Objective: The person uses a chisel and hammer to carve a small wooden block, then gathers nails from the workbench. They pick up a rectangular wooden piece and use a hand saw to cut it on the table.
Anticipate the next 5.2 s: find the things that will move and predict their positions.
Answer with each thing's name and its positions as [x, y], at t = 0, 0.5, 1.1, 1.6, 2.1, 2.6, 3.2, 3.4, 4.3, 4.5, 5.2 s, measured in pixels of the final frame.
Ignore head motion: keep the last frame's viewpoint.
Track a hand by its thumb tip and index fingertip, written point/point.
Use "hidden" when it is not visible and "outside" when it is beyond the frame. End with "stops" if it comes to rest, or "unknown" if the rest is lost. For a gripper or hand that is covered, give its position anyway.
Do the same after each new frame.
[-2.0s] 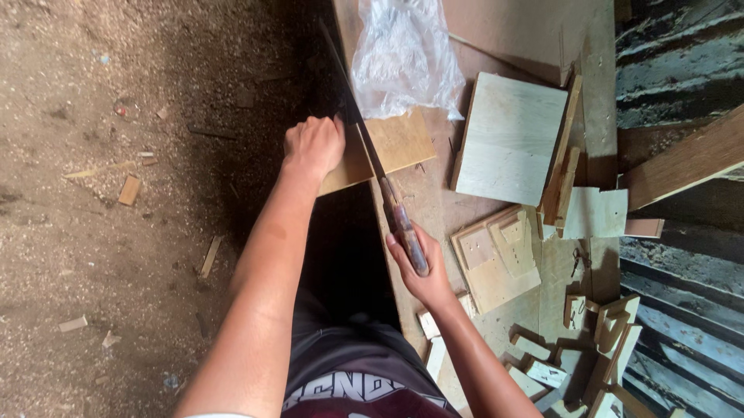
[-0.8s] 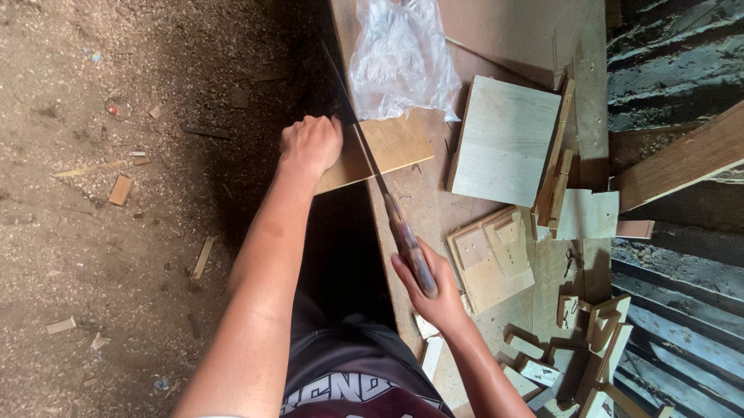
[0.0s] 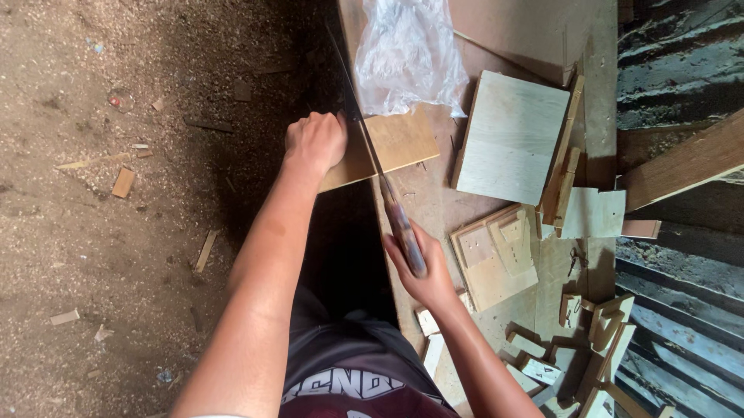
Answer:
hand saw with wooden handle: [375, 160] [378, 173] [372, 158] [371, 171] [378, 158] [380, 159] [393, 153] [393, 153] [390, 148] [393, 148] [391, 156]
rectangular tan wooden board: [371, 149] [368, 148] [368, 146] [367, 151] [363, 155] [365, 156] [360, 159] [360, 159] [359, 157] [362, 155] [370, 151]
left hand: [339, 117]/[331, 140] [336, 111]/[328, 146] [332, 115]/[327, 145] [331, 121]/[327, 149] [336, 112]/[325, 148] [351, 124]/[330, 135] [357, 131]/[346, 134] [352, 123]/[340, 136] [348, 126]/[339, 144] [351, 123]/[342, 139] [350, 118]/[337, 143]
right hand: [385, 241]/[391, 234] [391, 252]/[398, 251] [384, 234]/[395, 238] [380, 248]/[389, 244] [394, 246]/[405, 253] [399, 248]/[408, 256] [424, 242]/[426, 252] [424, 241]/[427, 251] [417, 241]/[421, 250] [415, 243]/[419, 253] [411, 245]/[417, 254]

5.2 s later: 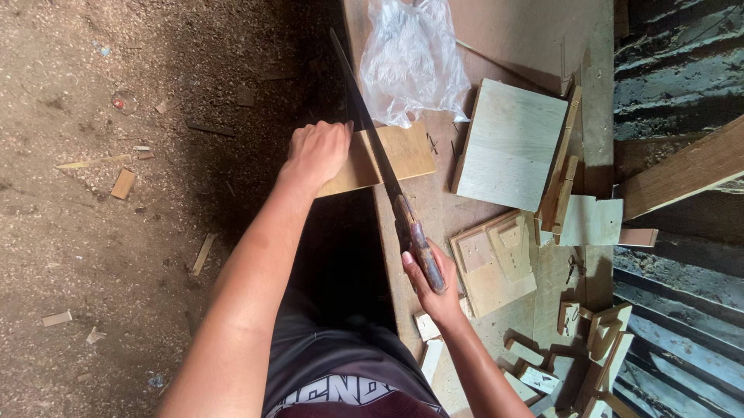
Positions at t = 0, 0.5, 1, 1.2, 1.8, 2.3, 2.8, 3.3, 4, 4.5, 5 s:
hand saw with wooden handle: [385, 166] [380, 166] [380, 164] [380, 164] [380, 165] [376, 164] [375, 165] [379, 169] [367, 147] stops
right hand: [403, 255]/[409, 264] [401, 253]/[407, 263] [402, 252]/[409, 262] [401, 252]/[409, 260] [398, 249]/[407, 257] [388, 240]/[399, 244] [390, 239]/[394, 239] [387, 248]/[393, 237] [380, 225]/[387, 227] [379, 233]/[389, 236] [385, 224]/[393, 239]

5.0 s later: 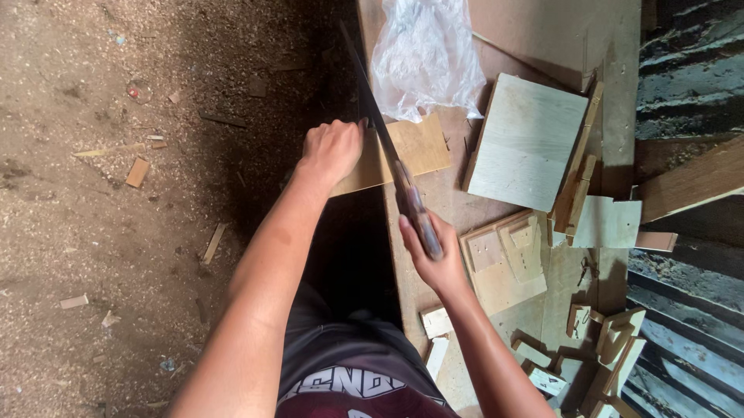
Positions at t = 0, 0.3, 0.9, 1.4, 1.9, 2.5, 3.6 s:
hand saw with wooden handle: [388, 145] [395, 179] [384, 152] [388, 151] [387, 154] [393, 158] [391, 169]
rectangular tan wooden board: [381, 157] [375, 157] [374, 171] [377, 159] [375, 160] [375, 162] [380, 158]
right hand: [400, 222]/[407, 237] [403, 265]/[419, 273] [399, 228]/[407, 243] [397, 224]/[403, 239] [393, 233]/[405, 244] [404, 238]/[413, 247] [397, 246]/[403, 249]

